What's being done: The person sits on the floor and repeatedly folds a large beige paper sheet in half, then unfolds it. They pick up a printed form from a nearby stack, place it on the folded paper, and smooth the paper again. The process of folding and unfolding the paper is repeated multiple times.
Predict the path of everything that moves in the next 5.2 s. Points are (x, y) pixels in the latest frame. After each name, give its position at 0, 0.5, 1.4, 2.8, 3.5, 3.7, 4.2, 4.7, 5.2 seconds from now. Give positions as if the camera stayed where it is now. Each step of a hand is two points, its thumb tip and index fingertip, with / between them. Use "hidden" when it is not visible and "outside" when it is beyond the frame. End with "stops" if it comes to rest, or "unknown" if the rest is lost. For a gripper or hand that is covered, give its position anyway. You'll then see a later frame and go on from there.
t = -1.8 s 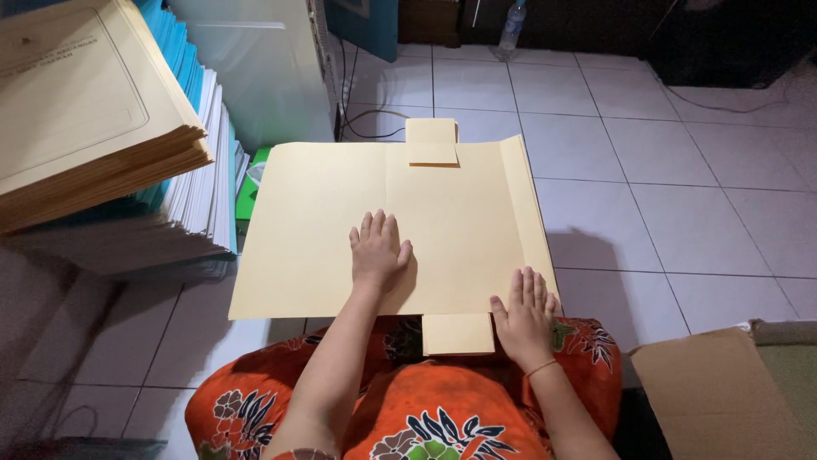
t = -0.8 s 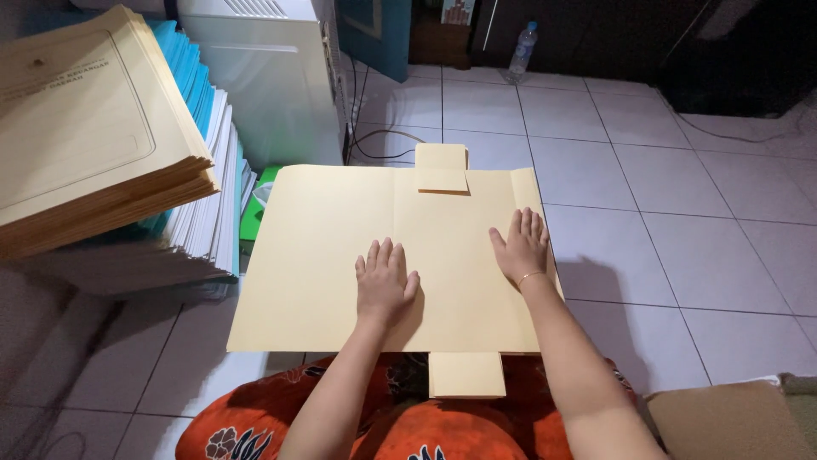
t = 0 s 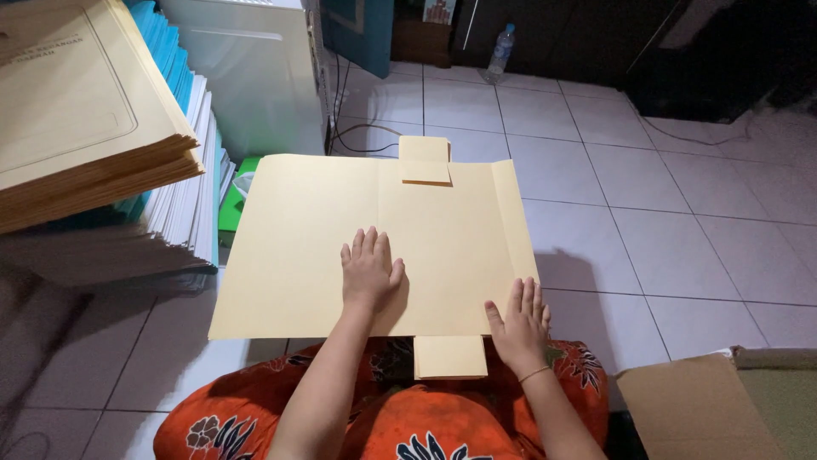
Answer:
left hand: (400, 263)/(384, 237) (400, 267)/(384, 241) (402, 265)/(385, 240) (398, 261)/(382, 236) (402, 262)/(382, 240) (411, 265)/(385, 240) (413, 262)/(374, 239) (400, 195)/(372, 170) (399, 300)/(374, 264)
right hand: (488, 301)/(518, 284) (466, 185)/(491, 176) (478, 232)/(507, 218) (463, 306)/(494, 284) (432, 303)/(458, 277) (405, 314)/(414, 280) (463, 267)/(487, 248) (462, 273)/(491, 249) (462, 265)/(489, 241)

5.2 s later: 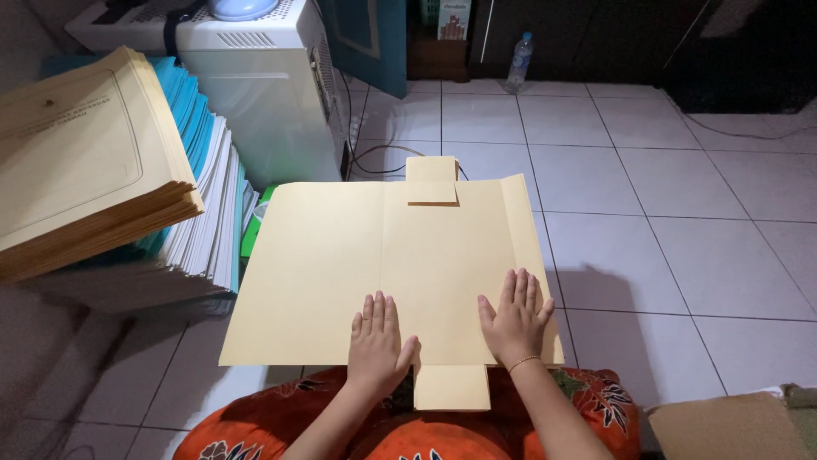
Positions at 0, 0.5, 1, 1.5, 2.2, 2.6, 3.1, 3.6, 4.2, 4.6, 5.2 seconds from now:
beige paper folder with flaps: (387, 268) (386, 270) (388, 267) (386, 276) (391, 266) (388, 272) (381, 290) (378, 294) (378, 290) stops
left hand: (415, 337)/(390, 299) (421, 222)/(391, 198) (418, 321)/(389, 286) (423, 252)/(394, 224) (419, 334)/(391, 296) (424, 302)/(394, 270) (459, 241)/(432, 210) (458, 216)/(439, 201) (462, 218)/(443, 189) (484, 227)/(462, 191) (476, 224)/(464, 193)
right hand: (482, 297)/(513, 271) (482, 299)/(511, 276) (483, 299)/(513, 276) (485, 305)/(514, 281) (485, 295)/(514, 273) (485, 305)/(516, 281) (484, 324)/(517, 293) stops

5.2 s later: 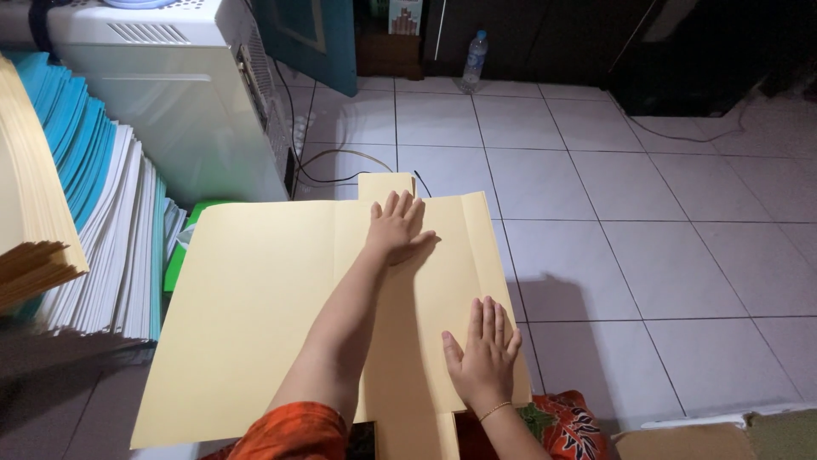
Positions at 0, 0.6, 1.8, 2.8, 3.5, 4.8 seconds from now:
beige paper folder with flaps: (336, 307) (344, 300) (346, 295) (349, 295) (340, 305) (336, 301)
left hand: (435, 235)/(421, 201) (382, 321)/(349, 285) (382, 371)/(347, 329) (383, 360)/(350, 318) (375, 237)/(342, 208) (376, 208)/(331, 199)

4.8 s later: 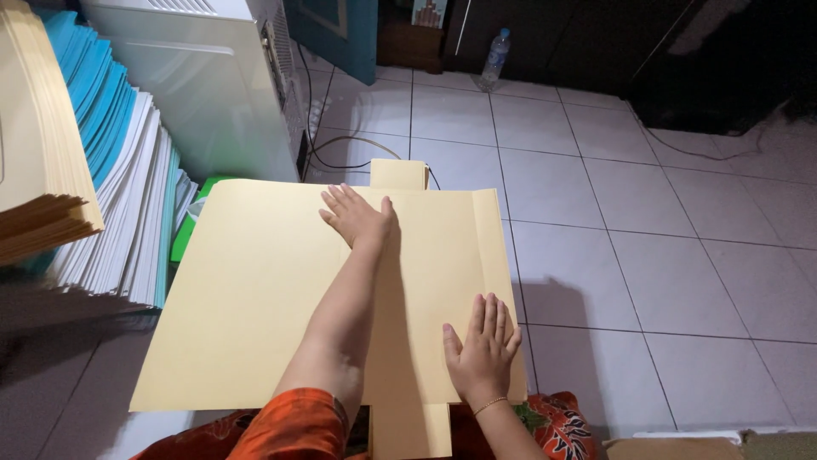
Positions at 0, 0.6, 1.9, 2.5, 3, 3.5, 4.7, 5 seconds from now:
beige paper folder with flaps: (337, 289) (342, 285) (351, 283) (356, 283) (359, 281) (356, 285) (345, 301) (349, 302)
left hand: (384, 199)/(340, 186) (390, 216)/(360, 188) (396, 247)/(361, 216) (394, 321)/(360, 284) (393, 273)/(365, 241) (394, 307)/(363, 270) (474, 246)/(457, 211) (406, 222)/(381, 193)
right hand: (448, 327)/(480, 297) (451, 324)/(483, 294) (455, 320)/(485, 294) (456, 318)/(486, 293) (457, 317)/(486, 292) (457, 321)/(486, 296) (458, 343)/(489, 310) (458, 343)/(490, 310)

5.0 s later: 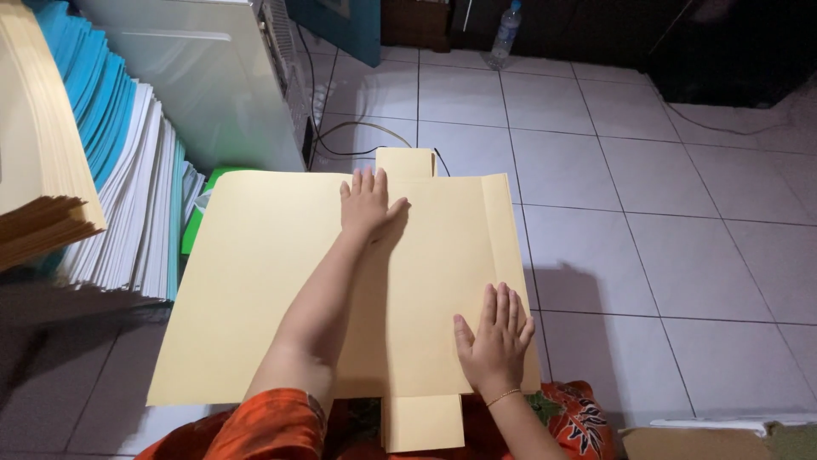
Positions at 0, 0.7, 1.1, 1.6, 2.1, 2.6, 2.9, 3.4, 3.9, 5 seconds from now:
beige paper folder with flaps: (350, 280) (353, 308) (346, 309) (348, 310) (351, 304) (349, 308) (352, 302) (352, 308) (354, 305) (240, 427)
beige folder with printed cover: (28, 115) (28, 115) (28, 115) (28, 115) (28, 115) (28, 115) (28, 115) (28, 115) (28, 115) outside
left hand: (406, 200)/(380, 171) (320, 336)/(283, 301) (300, 312)/(256, 284) (324, 316)/(305, 282) (322, 307)/(287, 278) (307, 324)/(296, 286) (264, 299)/(221, 283) (368, 331)/(362, 291) (291, 297)/(249, 278) (38, 231)/outside
right hand: (459, 319)/(491, 286) (463, 308)/(492, 282) (450, 302)/(479, 274) (431, 323)/(442, 291) (434, 308)/(465, 285) (447, 324)/(446, 292) (483, 307)/(511, 286) (418, 327)/(408, 298) (473, 303)/(506, 284) (128, 208)/(67, 147)

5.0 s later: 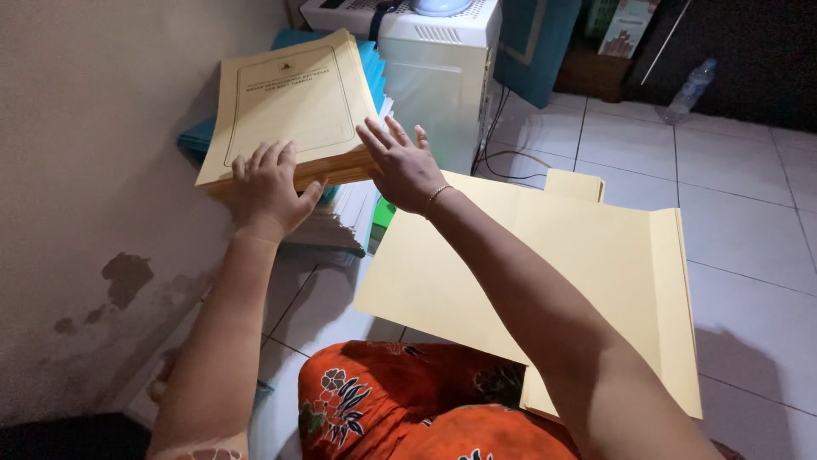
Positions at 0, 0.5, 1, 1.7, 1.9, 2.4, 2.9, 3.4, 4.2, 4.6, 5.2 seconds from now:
beige folder with printed cover: (288, 109) (351, 161) (557, 304) (563, 306) (559, 304) (526, 297) (476, 273) (502, 280) (511, 282) (515, 286) (504, 299)
left hand: (321, 179)/(294, 146) (360, 234)/(358, 210) (549, 387)/(547, 377) (542, 397)/(535, 368) (552, 408)/(536, 372) (443, 292)/(455, 301) (371, 320)/(373, 327) (411, 320)/(410, 328) (480, 328)/(465, 326) (541, 324)/(515, 284) (541, 346)/(513, 300)
right hand: (372, 177)/(356, 127) (439, 215)/(432, 209) (625, 421)/(621, 402) (605, 417)/(655, 396) (599, 398)/(644, 389) (597, 405)/(615, 376) (579, 404)/(602, 375) (635, 406)/(638, 387) (676, 420)/(663, 388) (653, 416)/(663, 397) (625, 244)/(660, 242)

